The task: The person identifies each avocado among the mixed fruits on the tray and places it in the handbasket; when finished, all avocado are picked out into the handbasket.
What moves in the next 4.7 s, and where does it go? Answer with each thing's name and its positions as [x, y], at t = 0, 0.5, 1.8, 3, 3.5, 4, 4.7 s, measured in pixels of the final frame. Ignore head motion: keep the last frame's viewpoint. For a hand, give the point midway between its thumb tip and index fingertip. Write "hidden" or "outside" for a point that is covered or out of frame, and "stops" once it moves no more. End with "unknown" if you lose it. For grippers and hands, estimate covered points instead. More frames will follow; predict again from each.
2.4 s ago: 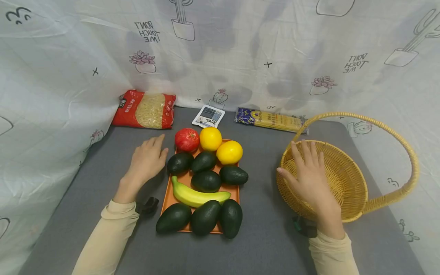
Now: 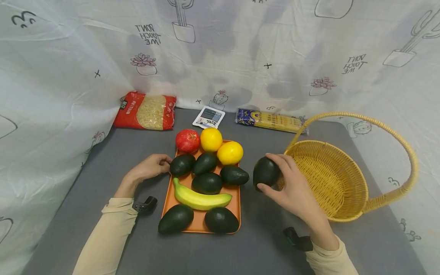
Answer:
dark green avocado: [266, 173] [313, 161] [297, 179] stops
dark green avocado: [221, 220] [221, 220] [221, 220] [221, 220] [216, 222] [218, 220] [256, 184]
right hand: [262, 172] [311, 159] [295, 176] [221, 212] [213, 225] [216, 223] [256, 185]

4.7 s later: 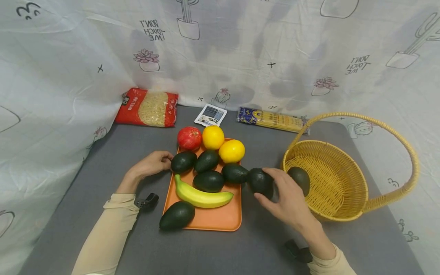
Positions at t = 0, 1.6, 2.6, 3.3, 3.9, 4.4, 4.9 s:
dark green avocado: [261, 183] [319, 184] [319, 185] [319, 188] [320, 193] stops
right hand: [258, 184] [319, 182] [317, 180] [293, 169] [236, 174] [229, 180] [231, 177]

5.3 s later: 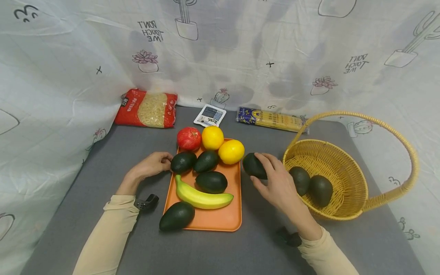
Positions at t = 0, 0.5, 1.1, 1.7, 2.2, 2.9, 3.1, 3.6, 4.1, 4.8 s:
dark green avocado: [256, 166] [314, 159] [339, 168] [335, 176] [330, 178] [335, 184] stops
dark green avocado: [212, 182] [212, 182] [212, 182] [212, 182] [212, 182] [212, 182] [212, 182] [212, 182] [211, 182] [222, 176]
right hand: [252, 167] [314, 157] [344, 164] [338, 173] [334, 174] [314, 165] [287, 165] [224, 178] [207, 185] [219, 179]

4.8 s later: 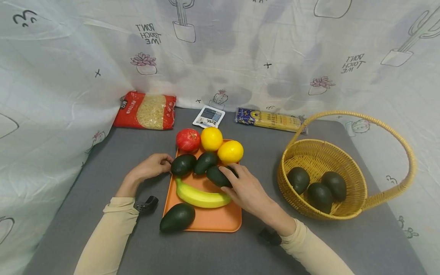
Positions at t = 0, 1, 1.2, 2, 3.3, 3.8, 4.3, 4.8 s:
dark green avocado: [221, 176] [307, 159] [316, 162] [310, 165] stops
right hand: [218, 180] [308, 160] [318, 161] [312, 166] [296, 169] [231, 183] [179, 217] [175, 226]

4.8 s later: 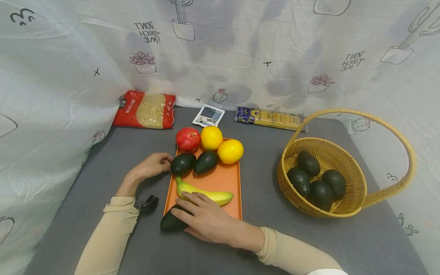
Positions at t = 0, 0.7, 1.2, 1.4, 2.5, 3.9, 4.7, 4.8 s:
dark green avocado: [177, 218] [194, 198] [257, 158] [284, 149] [308, 148] [301, 155] stops
right hand: [175, 225] [191, 204] [255, 162] [283, 149] [309, 148] [300, 156] [265, 145] [253, 147]

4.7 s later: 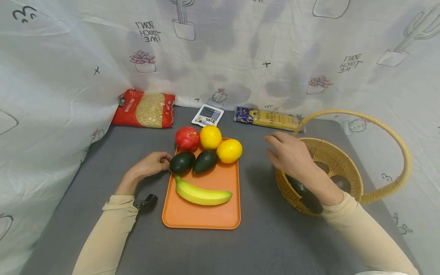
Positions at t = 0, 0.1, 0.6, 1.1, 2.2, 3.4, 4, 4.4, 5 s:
dark green avocado: [205, 162] [205, 162] [205, 162] [202, 164] [227, 152] [315, 142] [317, 150] [311, 153] [309, 154]
right hand: [264, 145] [252, 146] [207, 160] [198, 166] [225, 153] [317, 143] [321, 151] [318, 155] [314, 154]

